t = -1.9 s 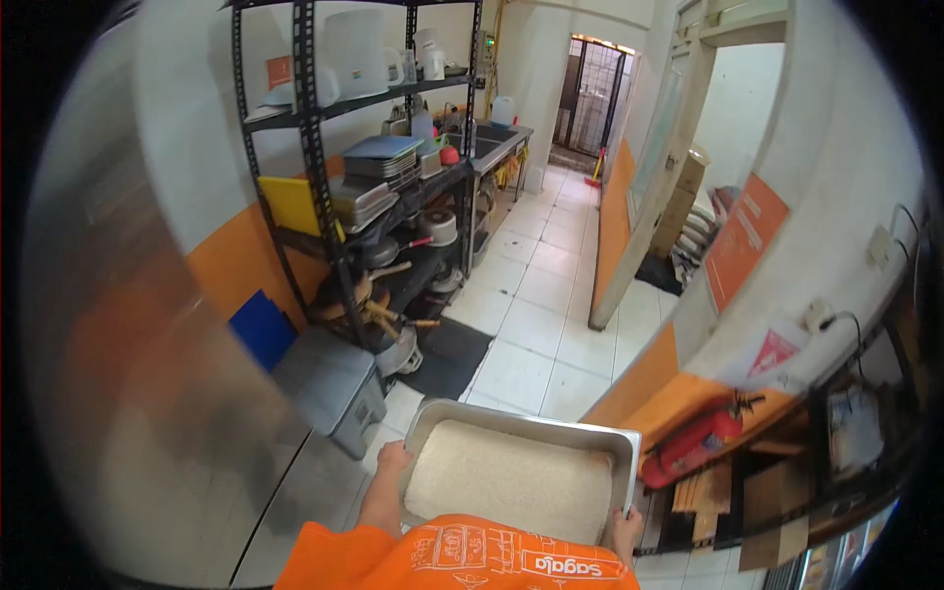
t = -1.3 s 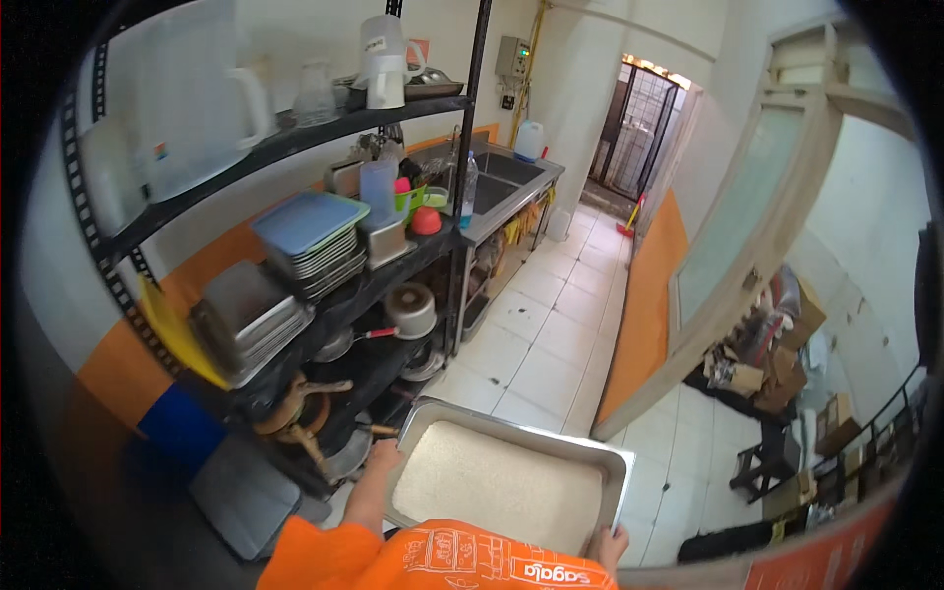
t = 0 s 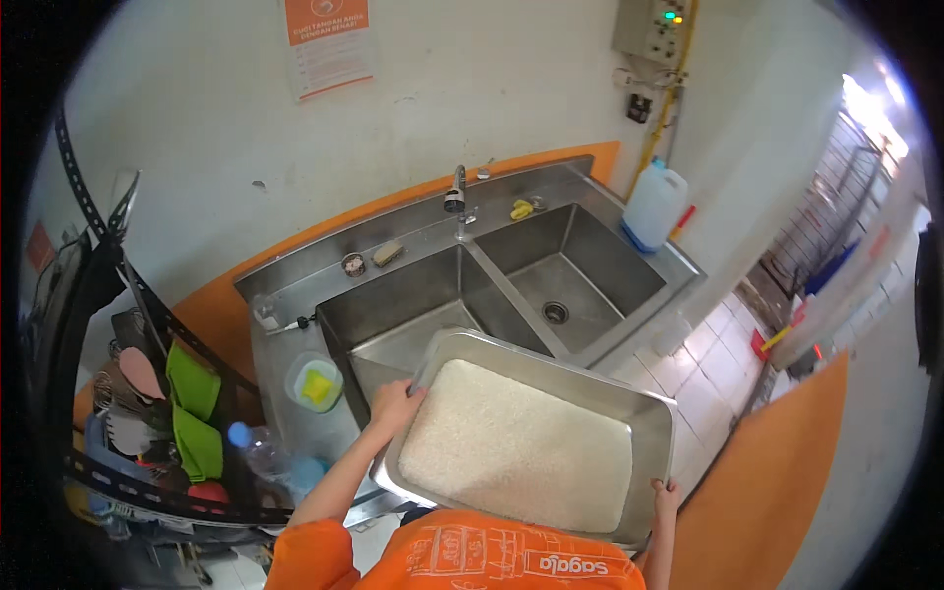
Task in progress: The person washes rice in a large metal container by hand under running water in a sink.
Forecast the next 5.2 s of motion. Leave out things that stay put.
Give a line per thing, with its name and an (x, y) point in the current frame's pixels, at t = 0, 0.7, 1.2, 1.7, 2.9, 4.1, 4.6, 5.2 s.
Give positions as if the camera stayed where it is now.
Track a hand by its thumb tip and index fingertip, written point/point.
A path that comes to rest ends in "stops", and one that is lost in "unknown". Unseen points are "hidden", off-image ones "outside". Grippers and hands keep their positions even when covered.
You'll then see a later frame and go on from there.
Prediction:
large rectangular metal container: (527, 440) (545, 311) (535, 324) (528, 322) (500, 337) (545, 319) stops
white rice: (516, 447) (542, 319) (540, 329) (535, 329) (509, 343) (541, 350) (545, 338) (540, 326)
chrome swivel faucet: (457, 198) (457, 198) (441, 210) (451, 195) hidden (485, 179) stops
left hand: (423, 393)/(413, 393) (465, 361)/(458, 374) (466, 356)/(461, 369) (461, 350)/(453, 360) (476, 69)/(459, 60) (465, 348)/(439, 334) stops
right hand: (655, 488)/(656, 483) (579, 214)/(580, 198) (485, 227)/(478, 221) (448, 179)/(434, 196) (547, 263)/(537, 278) (522, 352)/(521, 347) (533, 343)/(519, 323) (541, 277)/(535, 279)

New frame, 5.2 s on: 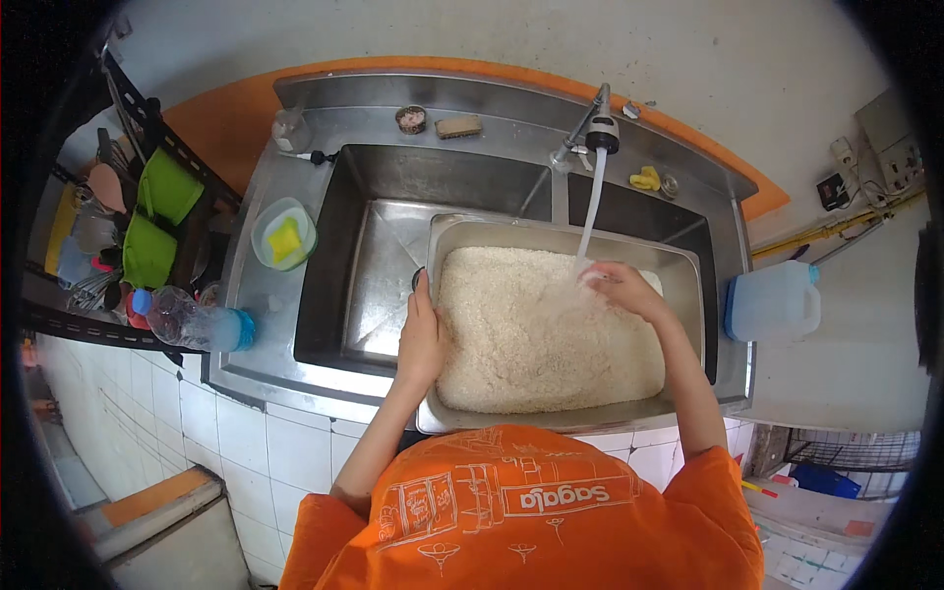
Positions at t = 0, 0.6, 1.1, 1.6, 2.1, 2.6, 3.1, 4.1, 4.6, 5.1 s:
right hand: (591, 285)/(585, 278) (533, 349)/(530, 325) (554, 298)/(565, 275) (551, 276)/(555, 273) (617, 307)/(625, 290) (520, 376)/(511, 343) (529, 310)/(537, 300) (561, 377)/(544, 340) (528, 319)/(526, 315) (618, 291)/(614, 295)

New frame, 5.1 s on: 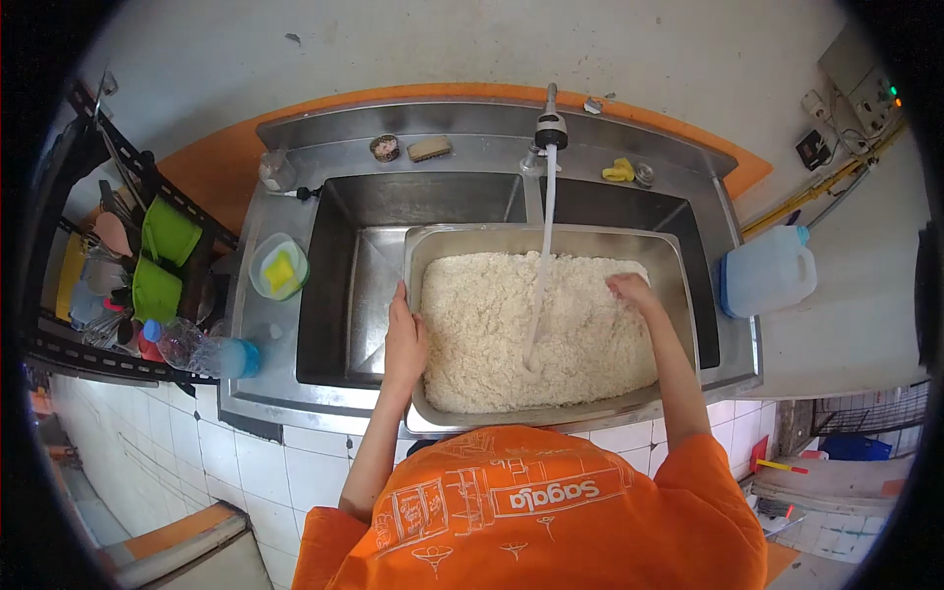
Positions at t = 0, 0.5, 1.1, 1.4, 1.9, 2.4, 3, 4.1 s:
right hand: (593, 282)/(592, 287) (528, 376)/(514, 339) (512, 306)/(509, 293) (522, 274)/(517, 267) (557, 326)/(553, 307) (537, 359)/(526, 327) (511, 290)/(517, 282) (540, 361)/(525, 330)

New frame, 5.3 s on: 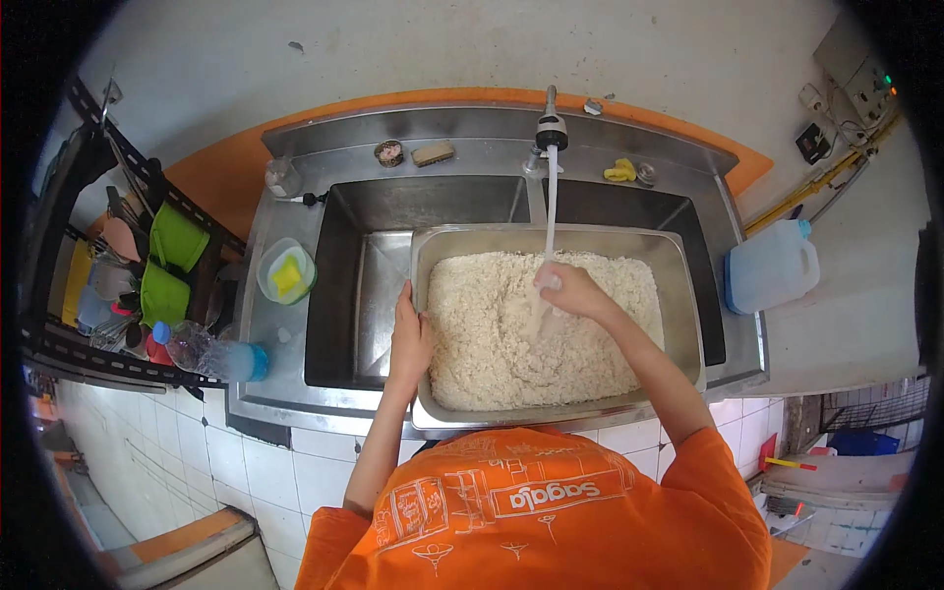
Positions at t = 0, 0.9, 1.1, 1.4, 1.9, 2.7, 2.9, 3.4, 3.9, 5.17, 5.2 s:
right hand: (540, 294)/(540, 281) (574, 349)/(559, 308) (550, 310)/(561, 284) (536, 358)/(524, 331) (519, 304)/(516, 295) (533, 368)/(529, 361) (586, 324)/(582, 312) (534, 349)/(526, 324) (557, 328)/(561, 305) (573, 282)/(574, 283) (583, 279)/(583, 286)

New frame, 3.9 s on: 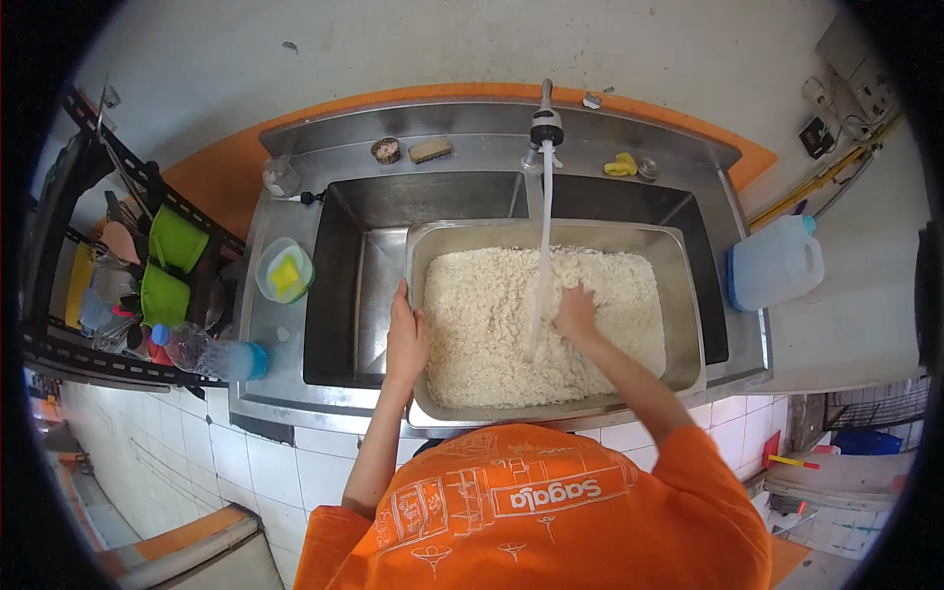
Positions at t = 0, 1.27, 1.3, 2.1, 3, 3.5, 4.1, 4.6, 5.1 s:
right hand: (555, 325)/(560, 302) (570, 278)/(571, 280) (581, 275)/(581, 282) (577, 358)/(559, 323) (516, 300)/(525, 272) (624, 333)/(636, 313) (626, 308)/(632, 302) (606, 269)/(607, 265) (590, 355)/(586, 312)

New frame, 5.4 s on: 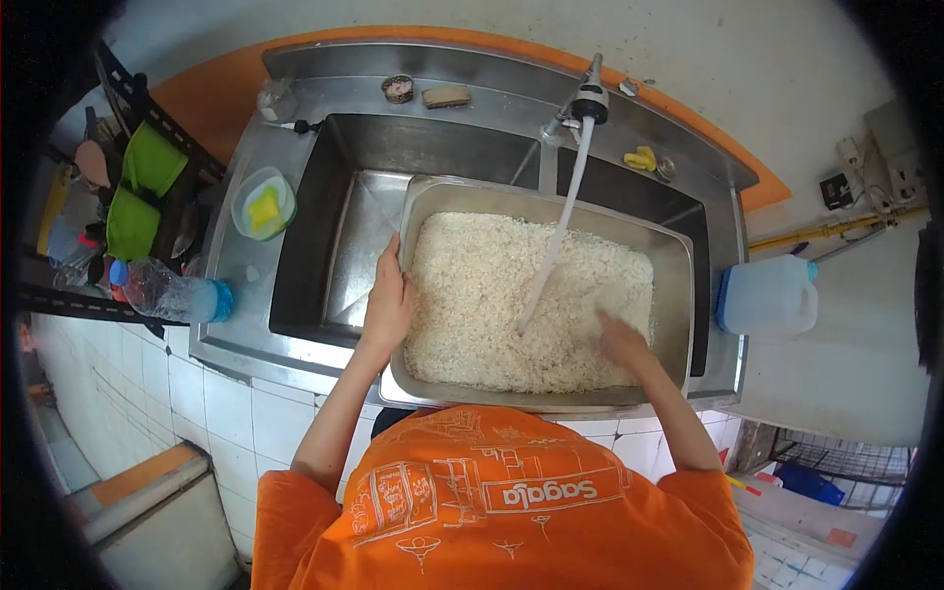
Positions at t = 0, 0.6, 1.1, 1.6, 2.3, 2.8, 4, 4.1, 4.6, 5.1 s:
large rectangular metal container: (540, 295) (542, 298) (545, 300) (545, 303) (550, 301) (547, 298) (548, 298) (545, 300) (553, 307) (555, 309)
right hand: (598, 348)/(601, 308) (627, 329)/(635, 306) (632, 292)/(630, 293) (539, 360)/(533, 326) (612, 325)/(629, 297) (521, 247)/(519, 259) (548, 285)/(558, 264) (525, 310)/(526, 289) (554, 303)/(574, 273) (523, 302)/(544, 266)

